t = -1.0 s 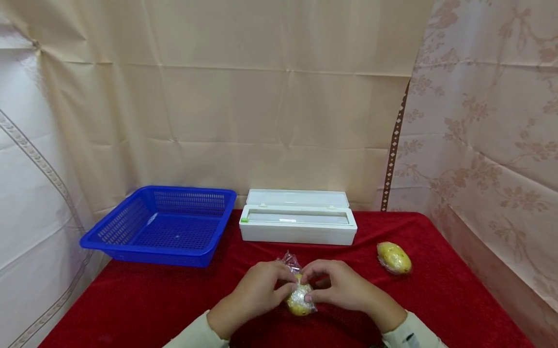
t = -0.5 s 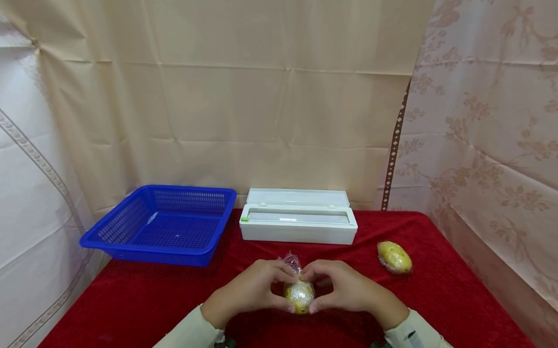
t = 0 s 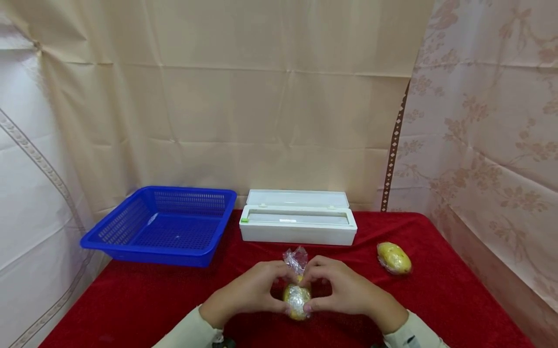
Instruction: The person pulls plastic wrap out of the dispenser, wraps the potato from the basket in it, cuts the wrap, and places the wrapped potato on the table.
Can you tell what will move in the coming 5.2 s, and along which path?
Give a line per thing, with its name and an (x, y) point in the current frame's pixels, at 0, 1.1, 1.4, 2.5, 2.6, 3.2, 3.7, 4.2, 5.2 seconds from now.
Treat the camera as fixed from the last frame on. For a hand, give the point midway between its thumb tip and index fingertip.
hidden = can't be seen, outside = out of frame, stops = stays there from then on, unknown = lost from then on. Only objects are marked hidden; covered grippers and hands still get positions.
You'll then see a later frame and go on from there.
yellow potato in plastic wrap: (297, 299) (292, 292) (289, 291) (295, 288) (295, 290) (297, 295) (296, 295) (294, 296) (297, 287)
left hand: (297, 296) (280, 288) (277, 295) (296, 292) (297, 294) (296, 289) (292, 283) (291, 284) (292, 289)
right hand: (305, 297) (314, 296) (307, 299) (299, 294) (300, 293) (300, 281) (300, 285) (300, 292) (301, 287)

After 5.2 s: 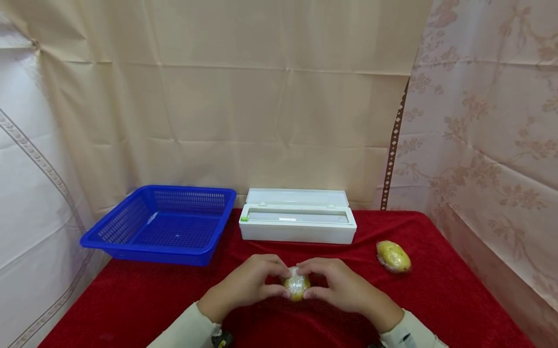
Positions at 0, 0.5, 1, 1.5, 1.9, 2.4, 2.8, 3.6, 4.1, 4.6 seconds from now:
yellow potato in plastic wrap: (296, 285) (297, 284) (300, 291) (300, 291) (300, 290) (301, 290) (313, 281) (370, 252) (407, 241) (420, 248)
left hand: (292, 288) (291, 267) (295, 280) (295, 281) (293, 274) (297, 282) (310, 276) (363, 245) (377, 245) (384, 248)
right hand: (300, 285) (302, 269) (304, 276) (303, 282) (307, 273) (305, 282) (318, 273) (376, 243) (414, 231) (429, 239)

